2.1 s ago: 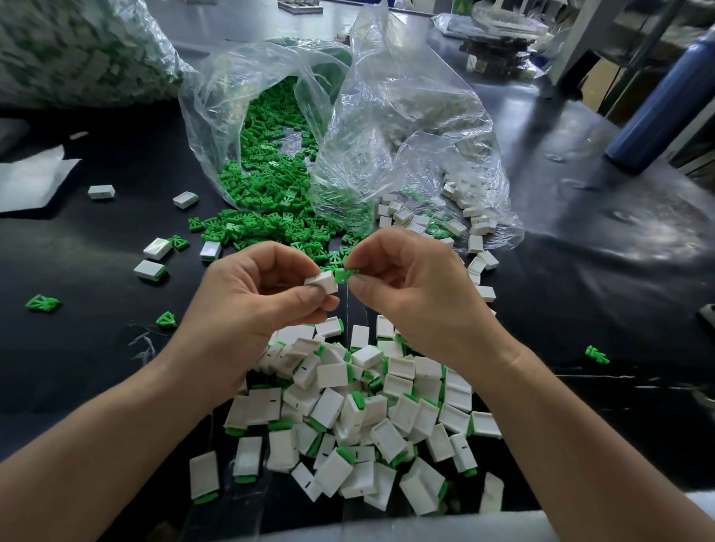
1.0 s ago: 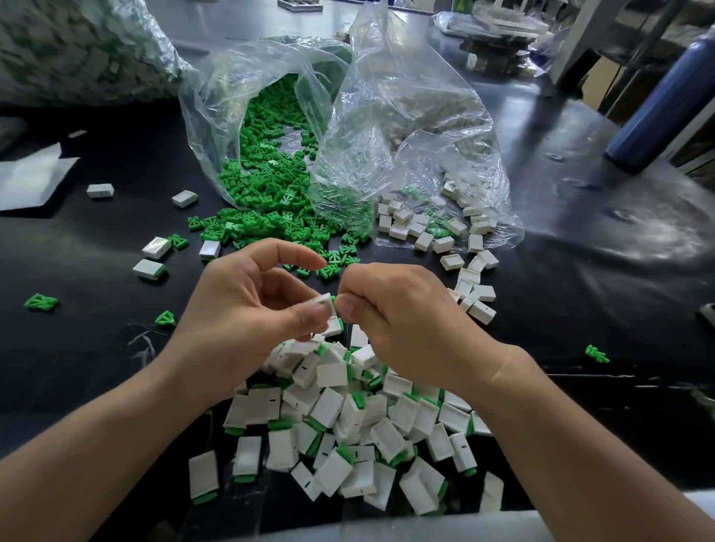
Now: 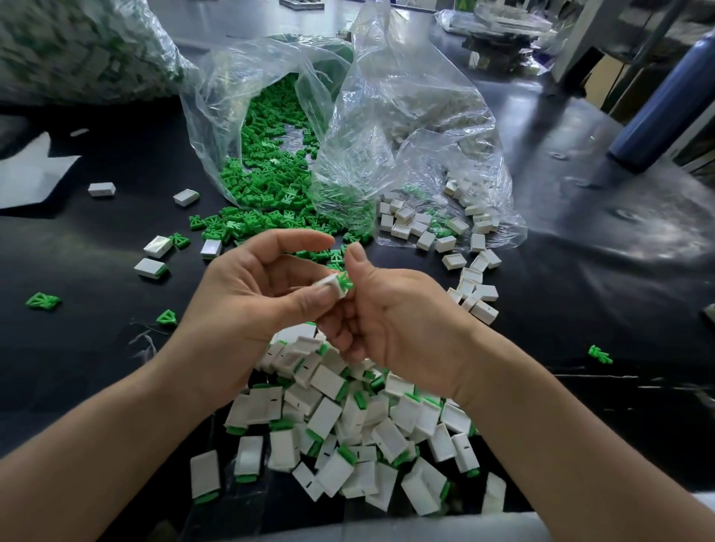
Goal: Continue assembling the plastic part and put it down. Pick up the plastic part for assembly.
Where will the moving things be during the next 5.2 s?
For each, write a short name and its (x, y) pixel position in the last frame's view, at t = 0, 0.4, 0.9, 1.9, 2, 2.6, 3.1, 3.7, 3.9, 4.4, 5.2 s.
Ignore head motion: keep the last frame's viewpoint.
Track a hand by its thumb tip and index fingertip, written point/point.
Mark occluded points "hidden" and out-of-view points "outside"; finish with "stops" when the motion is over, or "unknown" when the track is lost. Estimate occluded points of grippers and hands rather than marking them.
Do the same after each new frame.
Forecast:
white plastic housing: (327, 286) (327, 277) (333, 293) hidden hidden (337, 297) (339, 315) (355, 309) (355, 309) hidden hidden
green plastic clip: (344, 282) (337, 272) (329, 282) hidden hidden (337, 282) (350, 298) hidden hidden hidden hidden
white plastic housing: (454, 262) (454, 262) (454, 262) (454, 262) (454, 262) (454, 262) (454, 262) (395, 275) (376, 280) (326, 291) (321, 281)
left hand: (340, 301)/(341, 249) (345, 292)/(341, 236) (330, 294)/(337, 244) (332, 301)/(335, 250) (331, 300)/(334, 251) (340, 302)/(336, 247) (359, 317)/(351, 254) (342, 314)/(345, 263) (338, 302)/(345, 266) (347, 308)/(348, 275) (327, 290)/(330, 271)
right hand: (332, 245)/(323, 312) (331, 244)/(302, 306) (325, 253)/(316, 301) (317, 263)/(297, 283) (317, 265)/(298, 276) (337, 244)/(317, 324) (358, 242)/(362, 287) (448, 251)/(454, 239) (426, 240)/(433, 231) (325, 279)/(330, 295) (359, 280)/(342, 264)

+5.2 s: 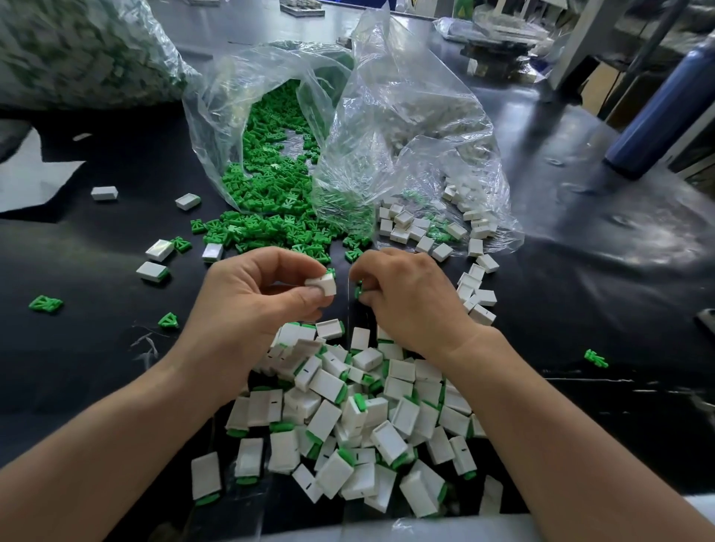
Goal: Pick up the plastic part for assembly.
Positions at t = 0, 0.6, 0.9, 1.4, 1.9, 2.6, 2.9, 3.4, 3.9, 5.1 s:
white plastic housing: (322, 285) (321, 288) (312, 287) (324, 285) (328, 291) (330, 293) (332, 290) (330, 293) (336, 299) hidden
green plastic clip: (359, 291) (347, 270) (346, 272) (335, 276) (337, 285) (343, 285) (346, 284) (339, 293) (338, 288) hidden
left hand: (327, 294)/(331, 276) (334, 302)/(329, 272) (334, 295)/(337, 272) (337, 298)/(346, 263) (338, 302)/(337, 267) (338, 307)/(338, 248) (333, 300)/(338, 248) (340, 304)/(338, 248) (330, 291)/(336, 245) (336, 327)/(350, 259)
right hand: (359, 284)/(342, 268) (343, 268)/(338, 258) (341, 271)/(335, 263) (338, 277)/(328, 271) (334, 279)/(344, 303) (327, 273)/(348, 311) (342, 244)/(308, 326) (325, 255)/(322, 320) (329, 250)/(313, 321) (312, 263)/(321, 307)

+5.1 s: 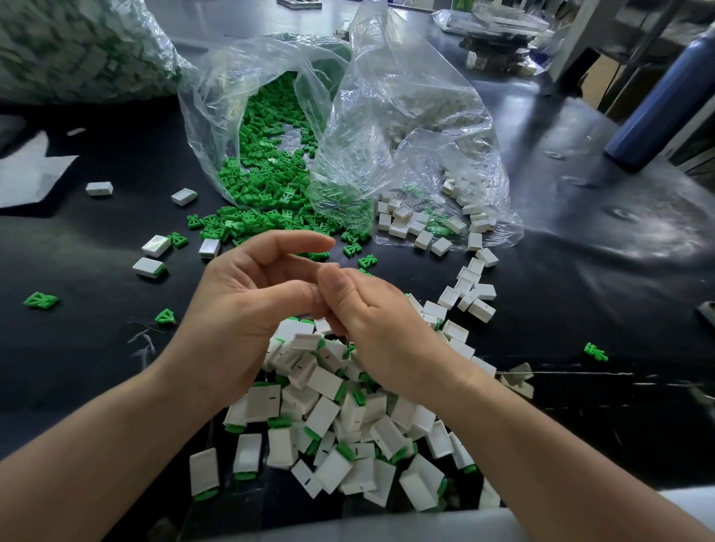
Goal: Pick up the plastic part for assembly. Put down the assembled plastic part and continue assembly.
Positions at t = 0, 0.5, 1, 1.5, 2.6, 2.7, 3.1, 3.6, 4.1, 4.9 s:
white plastic housing: (440, 246) (440, 246) (440, 246) (440, 246) hidden hidden hidden (325, 295) (322, 283) (321, 278)
green plastic clip: hidden hidden hidden hidden (361, 278) (361, 278) (361, 278) (361, 275) (362, 273) (349, 263)
left hand: (334, 322)/(347, 252) (332, 310)/(345, 254) (337, 290)/(333, 242) (338, 311)/(331, 248) (335, 292)/(342, 273) (333, 290)/(340, 274) (330, 286)/(335, 271) (343, 305)/(345, 272) (328, 288)/(331, 267) (328, 290)/(328, 273)
right hand: (309, 257)/(318, 302) (315, 255)/(315, 313) (331, 244)/(336, 299) (322, 282)/(325, 289) (429, 253)/(423, 212) (420, 254)/(409, 206) (428, 257)/(415, 221) (314, 276)/(333, 276) (356, 269)/(350, 252) (345, 265)/(353, 259)

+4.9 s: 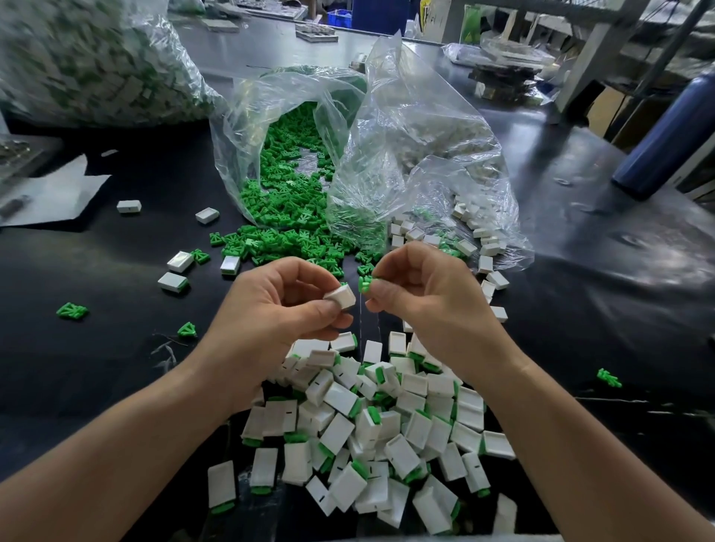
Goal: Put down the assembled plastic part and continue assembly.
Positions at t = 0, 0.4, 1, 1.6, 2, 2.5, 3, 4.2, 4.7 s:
white plastic housing: (341, 297) (340, 301) (339, 296) (342, 300) (342, 308) (345, 306) (339, 298) (333, 333) (338, 324)
green plastic clip: (366, 284) (354, 295) (368, 280) (354, 293) (353, 303) (353, 307) (347, 296) (341, 332) (346, 321)
left hand: (344, 308)/(345, 293) (348, 308)/(344, 296) (347, 304)/(349, 293) (354, 311)/(349, 297) (352, 313)/(350, 303) (351, 315)/(350, 302) (346, 308)/(352, 296) (342, 345)/(361, 289) (350, 342)/(356, 266)
right hand: (361, 285)/(369, 280) (353, 294)/(360, 289) (361, 279)/(365, 278) (357, 291)/(358, 291) (355, 301)/(354, 302) (355, 299)/(353, 302) (353, 294)/(353, 298) (355, 326)/(344, 327) (341, 309)/(368, 325)

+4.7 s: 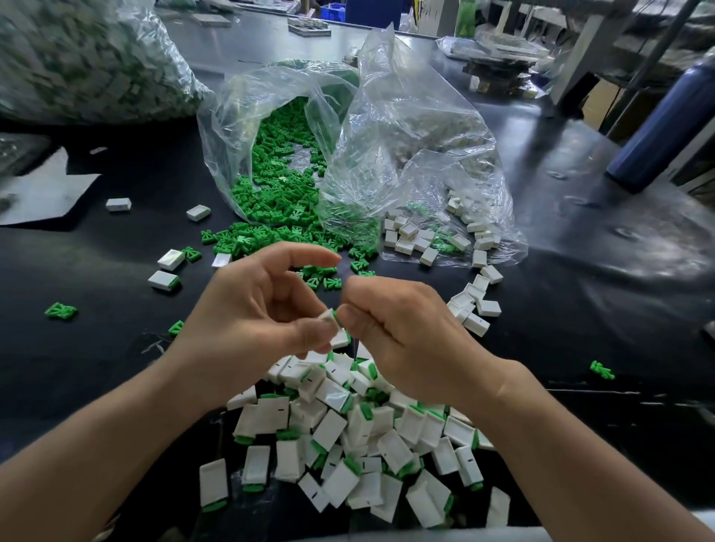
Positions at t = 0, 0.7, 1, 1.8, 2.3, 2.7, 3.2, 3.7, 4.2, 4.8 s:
white plastic housing: (327, 320) (336, 301) (336, 302) (333, 303) (341, 303) hidden hidden hidden hidden (333, 301)
green plastic clip: (335, 316) (347, 295) (346, 300) (344, 298) (343, 297) (337, 302) hidden hidden hidden (339, 286)
left hand: (341, 338)/(347, 262) (345, 314)/(346, 251) (341, 317)/(344, 249) (355, 312)/(348, 238) (340, 301)/(343, 244) (334, 304)/(345, 247) (334, 313)/(340, 247) (333, 313)/(339, 246) (334, 315)/(341, 250) (342, 301)/(330, 241)
right hand: (332, 305)/(359, 321) (351, 261)/(313, 344) (348, 265)/(326, 329) (330, 273)/(319, 330) (331, 268)/(312, 321) (336, 271)/(318, 334) (322, 275)/(300, 301) (322, 273)/(291, 297) (322, 273)/(294, 304) (354, 248)/(355, 303)

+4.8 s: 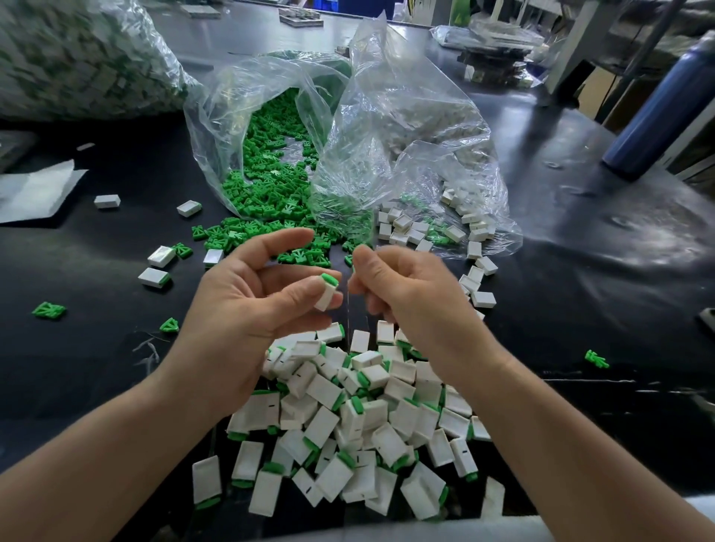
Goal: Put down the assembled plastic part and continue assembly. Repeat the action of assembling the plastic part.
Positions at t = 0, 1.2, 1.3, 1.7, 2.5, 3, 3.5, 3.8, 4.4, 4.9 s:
white plastic housing: (325, 295) (325, 301) (328, 306) (333, 308) hidden hidden hidden hidden hidden hidden
green plastic clip: (331, 279) (332, 295) (335, 300) hidden hidden hidden hidden hidden hidden hidden
white plastic housing: hidden hidden hidden hidden hidden hidden hidden (400, 254) (330, 250) (325, 258)
bunch of green clips: (313, 253) (313, 253) (313, 253) (313, 253) (313, 253) (306, 241) (330, 272) (331, 275) (339, 276) (339, 276)
left hand: (334, 294)/(321, 234) (329, 318)/(325, 247) (332, 323)/(328, 251) (340, 316)/(335, 254) (301, 264)/(303, 233) (327, 248)/(316, 209) (333, 277)/(346, 251) (335, 285)/(344, 258) (341, 253)/(342, 248) (337, 266)/(343, 246)
right hand: (345, 241)/(348, 297) (340, 262)/(337, 290) (325, 281)/(331, 302) (334, 284)/(346, 309) (401, 251)/(401, 235) (408, 242)/(407, 208) (392, 242)/(373, 217) (393, 262)/(388, 221) (342, 246)/(346, 260) (360, 274)/(353, 259)

